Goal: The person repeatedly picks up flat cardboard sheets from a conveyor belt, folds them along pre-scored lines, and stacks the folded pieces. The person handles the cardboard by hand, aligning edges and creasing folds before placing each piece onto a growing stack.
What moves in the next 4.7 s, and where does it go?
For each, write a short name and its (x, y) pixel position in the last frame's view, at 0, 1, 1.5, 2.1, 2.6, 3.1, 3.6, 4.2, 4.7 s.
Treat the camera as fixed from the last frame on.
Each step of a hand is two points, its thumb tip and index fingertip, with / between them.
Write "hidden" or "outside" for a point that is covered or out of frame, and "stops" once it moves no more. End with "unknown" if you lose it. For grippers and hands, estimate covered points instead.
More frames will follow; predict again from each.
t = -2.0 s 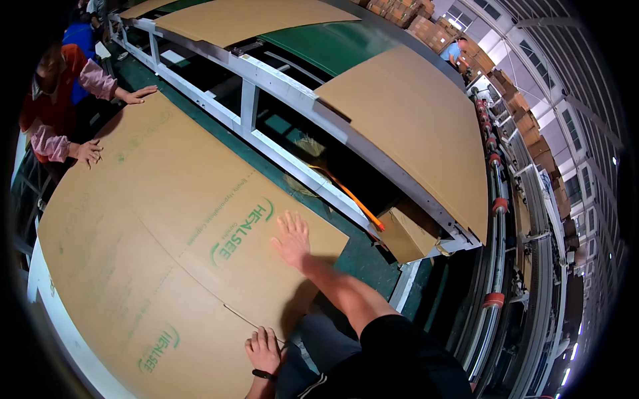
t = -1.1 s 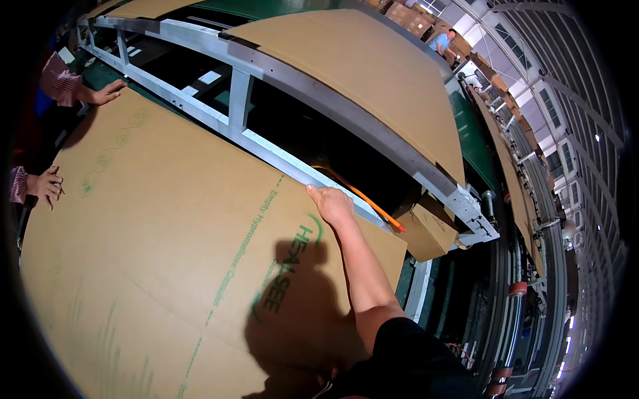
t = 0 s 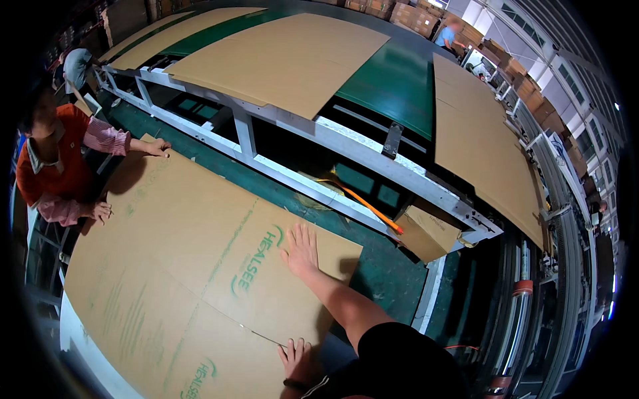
brown cardboard box blank with green print: (190, 284) (199, 275) (198, 291) (193, 287) stops
brown cardboard box blank with green print: (484, 140) (484, 140) (484, 140) (440, 110) (431, 109) (452, 102) (486, 112) (471, 140) (383, 339)
left hand: (318, 359)/(308, 346) (311, 335)/(290, 317) (280, 359)/(258, 351) (257, 331)/(234, 335) (274, 320)/(263, 321) (319, 264)/(311, 259) (379, 220)/(376, 215) (356, 283)/(331, 283) outside
right hand: (283, 249)/(292, 228) (325, 294)/(312, 279) (331, 320)/(316, 308) (474, 216)/(485, 212) (488, 214)/(488, 216) (400, 198)/(384, 206) (517, 121)/(507, 114) (450, 217)/(445, 214) (399, 327)/(390, 317)

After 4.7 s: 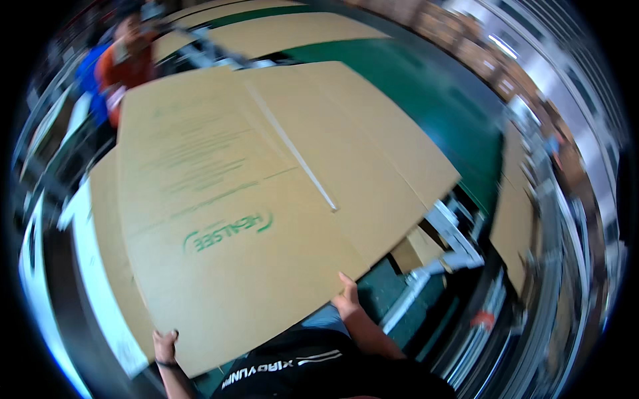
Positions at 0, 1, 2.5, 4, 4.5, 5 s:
brown cardboard box blank with green print: (275, 185) (166, 215) (171, 243) (174, 215) (184, 220) (172, 205)
left hand: (174, 331)/(165, 321) (254, 304)/(246, 288) (250, 293)/(243, 285) (254, 309)/(253, 299) (251, 311)/(254, 301) (261, 307)/(262, 296)
right hand: (335, 279)/(332, 269) (258, 266)/(256, 255) (265, 261)/(246, 250) (284, 163)/(285, 173) (288, 162)/(298, 169) (285, 167)/(295, 174)

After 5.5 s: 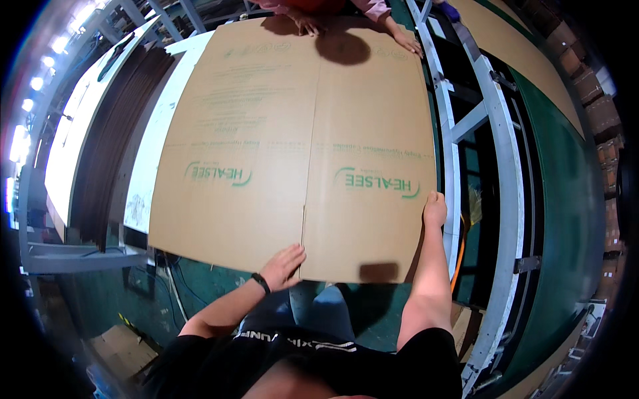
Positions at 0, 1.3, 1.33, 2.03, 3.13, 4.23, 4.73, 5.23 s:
brown cardboard box blank with green print: (305, 145) (359, 169) (359, 169) (359, 169) (359, 169) (359, 169) (359, 169) hidden
brown cardboard box blank with green print: (544, 354) (544, 354) (544, 354) (544, 354) (550, 263) (506, 230) (378, 179) (306, 152)
left hand: (299, 278)/(305, 254) (314, 265)/(323, 248) (325, 267)/(334, 250) unknown
right hand: (434, 193)/(434, 198) (370, 337)/(376, 331) (369, 340)/(374, 335) (434, 391)/(438, 389) (516, 326)/(511, 317) (497, 334)/(494, 320) (389, 319)/(382, 303) (274, 281)/(273, 289)

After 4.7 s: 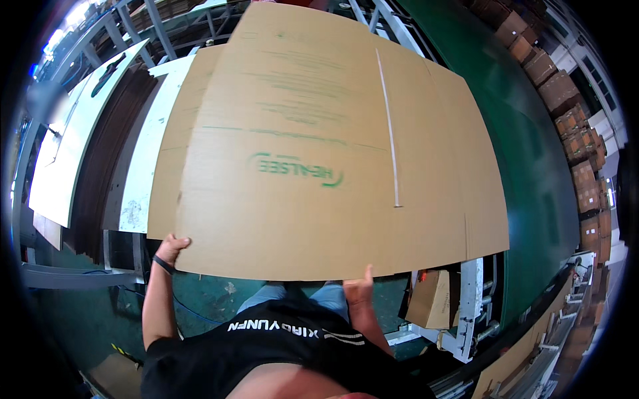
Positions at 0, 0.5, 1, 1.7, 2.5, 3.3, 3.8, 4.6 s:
brown cardboard box blank with green print: (334, 155) (278, 142) (261, 152) (242, 157) (247, 146) (258, 147) (306, 141) (261, 156)
left hand: (190, 241)/(193, 227) (240, 238)/(243, 225) (303, 244)/(301, 242) (308, 251)/(308, 251) (307, 244)/(307, 243) (291, 247)/(292, 245) (279, 245)/(279, 238) (281, 244)/(280, 230)
right hand: (367, 265)/(358, 254) (263, 253)/(263, 263) (327, 209)/(333, 195) (338, 207)/(346, 197) (332, 211)/(339, 199) (323, 217)/(330, 204) (452, 224)/(448, 224) (305, 232)/(293, 218)

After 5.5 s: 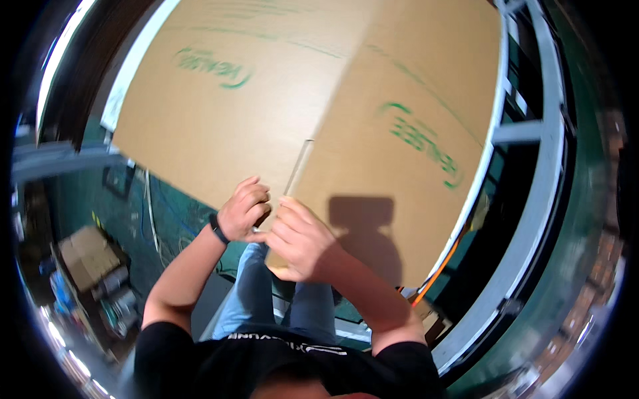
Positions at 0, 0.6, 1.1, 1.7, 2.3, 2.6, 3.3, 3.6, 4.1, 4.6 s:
brown cardboard box blank with green print: (324, 100) (347, 97) (344, 96) (325, 101) (322, 79) (326, 77) (289, 51) (302, 58) (312, 71) (292, 68)
left hand: (275, 235)/(269, 207) (269, 234)/(262, 192) (265, 233)/(258, 185) (273, 233)/(271, 195) (274, 233)/(285, 195) (276, 231)/(286, 195) (299, 238)/(309, 223) (305, 243)/(313, 234) (292, 262)/(299, 255) (306, 252)/(304, 247)
right hand: (273, 265)/(277, 241) (275, 229)/(278, 219) (252, 218)/(255, 211) (277, 231)/(275, 221) (279, 227)/(285, 225) (281, 225)/(287, 225) (308, 249)/(317, 235) (366, 211)/(386, 205) (386, 219)/(402, 208) (371, 207)/(393, 203)

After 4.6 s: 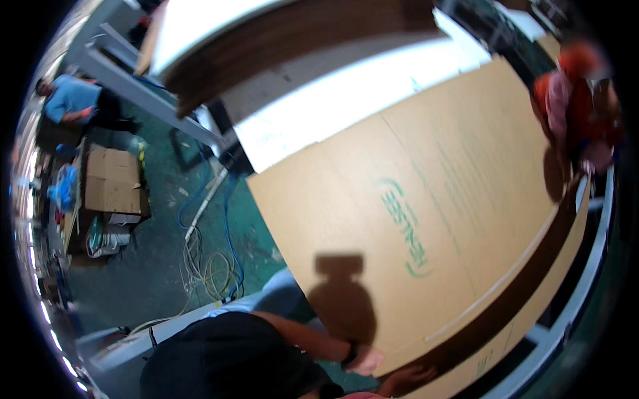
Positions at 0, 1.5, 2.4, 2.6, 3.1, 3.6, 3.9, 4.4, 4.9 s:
brown cardboard box blank with green print: (434, 229) (447, 276) (449, 293) (451, 293) (455, 287) (456, 287) (454, 285) (457, 281) (461, 247)
left hand: (367, 371)/(368, 367) (361, 355)/(380, 351) (365, 363)/(379, 353) (368, 363)/(383, 352) (363, 362)/(382, 355) (361, 362)/(382, 354) (364, 362)/(390, 351) (362, 358)/(384, 348) (367, 355)/(381, 346)
right hand: (425, 363)/(436, 364) (382, 352)/(400, 346) (388, 348)/(393, 352) (395, 349)/(402, 347) (395, 355)/(415, 347) (461, 344)/(486, 342) (445, 348)/(468, 345) (442, 344)/(465, 341) (470, 366)/(467, 367)

